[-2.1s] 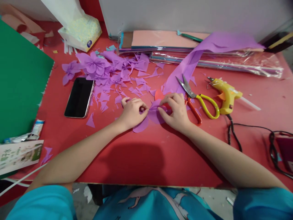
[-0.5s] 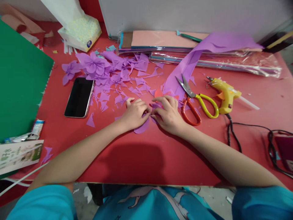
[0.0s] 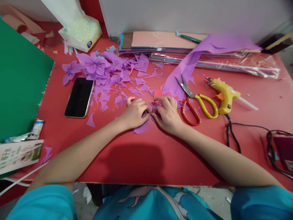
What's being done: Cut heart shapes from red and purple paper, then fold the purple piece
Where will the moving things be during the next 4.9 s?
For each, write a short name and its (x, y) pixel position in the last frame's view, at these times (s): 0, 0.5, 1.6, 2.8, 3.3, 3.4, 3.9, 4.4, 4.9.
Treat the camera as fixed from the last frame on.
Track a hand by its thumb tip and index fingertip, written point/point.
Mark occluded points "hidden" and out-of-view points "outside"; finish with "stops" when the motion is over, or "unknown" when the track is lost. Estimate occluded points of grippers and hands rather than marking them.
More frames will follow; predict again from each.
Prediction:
left hand: (150, 113)/(149, 114) (149, 112)/(148, 115) (148, 104)/(146, 108) (148, 111)/(147, 115) stops
right hand: (151, 113)/(153, 114) (153, 112)/(153, 114) (164, 101)/(169, 95) (152, 115)/(152, 115) (153, 114)/(153, 114) (152, 114)/(153, 114) (152, 113)/(153, 114) (153, 112)/(154, 114) (154, 111)/(153, 112)

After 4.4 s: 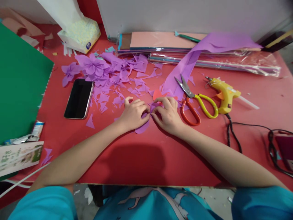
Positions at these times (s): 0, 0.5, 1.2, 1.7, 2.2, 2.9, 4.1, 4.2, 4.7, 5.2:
right hand: (152, 112)/(153, 114) (153, 112)/(153, 112) (161, 105)/(163, 97) (161, 106)/(162, 101) (152, 115)/(153, 116) (153, 114)/(153, 114) (154, 111)/(154, 114) (155, 110)/(154, 113) (158, 108)/(162, 98) (163, 105)/(166, 99)

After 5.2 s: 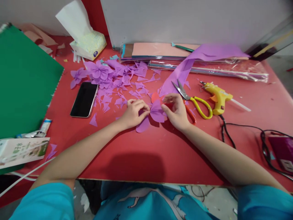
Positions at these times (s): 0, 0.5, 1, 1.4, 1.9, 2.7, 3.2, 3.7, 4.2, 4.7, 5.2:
pleated purple paper petal: (157, 111) (156, 121) (154, 118) (154, 117) (155, 117) (154, 119) (155, 121) (154, 120) (153, 120) (153, 120) (151, 121)
left hand: (149, 111)/(148, 112) (151, 117)/(149, 118) (150, 115)/(148, 116) (152, 120)/(148, 118) (154, 117)/(149, 116) (156, 119)/(150, 115) (157, 121)/(149, 118) (156, 116)/(148, 116) (153, 120)/(148, 119) stops
right hand: (161, 106)/(163, 100) (152, 119)/(153, 116) (153, 116)/(154, 117) (152, 117)/(153, 119) (151, 119)/(152, 120) (152, 117)/(152, 117) (150, 121)/(153, 122) (151, 118)/(152, 118) (151, 120)/(151, 121) (152, 119)/(151, 120) (150, 121)/(151, 122)

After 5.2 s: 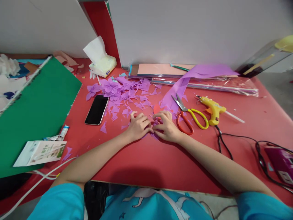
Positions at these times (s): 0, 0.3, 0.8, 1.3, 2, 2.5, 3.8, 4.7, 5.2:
pleated purple paper petal: (153, 129) (154, 126) (159, 120) (156, 121) hidden hidden hidden hidden hidden
purple paper heart cutout: (145, 135) (145, 135) (143, 131) (144, 133) (144, 135) (143, 133) (142, 127) (144, 135) (143, 134)
left hand: (155, 128)/(149, 127) (153, 125)/(148, 125) (145, 125)/(145, 125) (144, 126)/(142, 124) (145, 127)/(143, 125) (140, 124)/(138, 122) (138, 118)/(136, 116) (144, 125)/(144, 125) (144, 125)/(144, 126)
right hand: (153, 129)/(153, 130) (155, 125)/(154, 126) (158, 122)/(156, 120) (150, 125)/(150, 126) (147, 123)/(146, 124) (147, 123)/(146, 124) (150, 121)/(150, 122) (147, 124)/(146, 124) (147, 125)/(147, 126)

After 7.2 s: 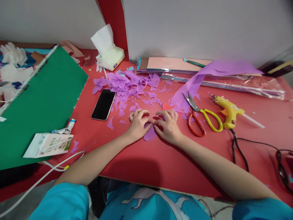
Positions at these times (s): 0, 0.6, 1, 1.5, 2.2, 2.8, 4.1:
left hand: (151, 123)/(151, 123) (150, 123)/(151, 123) (150, 123)/(151, 123) (150, 123)/(151, 123) (150, 123)/(151, 124) (144, 114)/(142, 119) (150, 123)/(148, 124)

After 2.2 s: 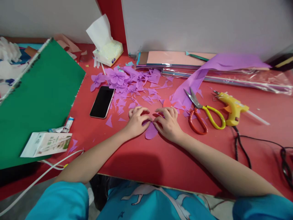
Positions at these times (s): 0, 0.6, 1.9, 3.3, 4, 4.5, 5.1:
purple paper heart cutout: (151, 130) (150, 125) (150, 128) (149, 129) (150, 129) (150, 129) (149, 124)
left hand: (150, 121)/(151, 121) (144, 111)/(142, 116) (149, 121)/(148, 121) (151, 121)/(150, 122) (150, 120)/(150, 122) (149, 120)/(150, 121) (146, 115)/(145, 113)

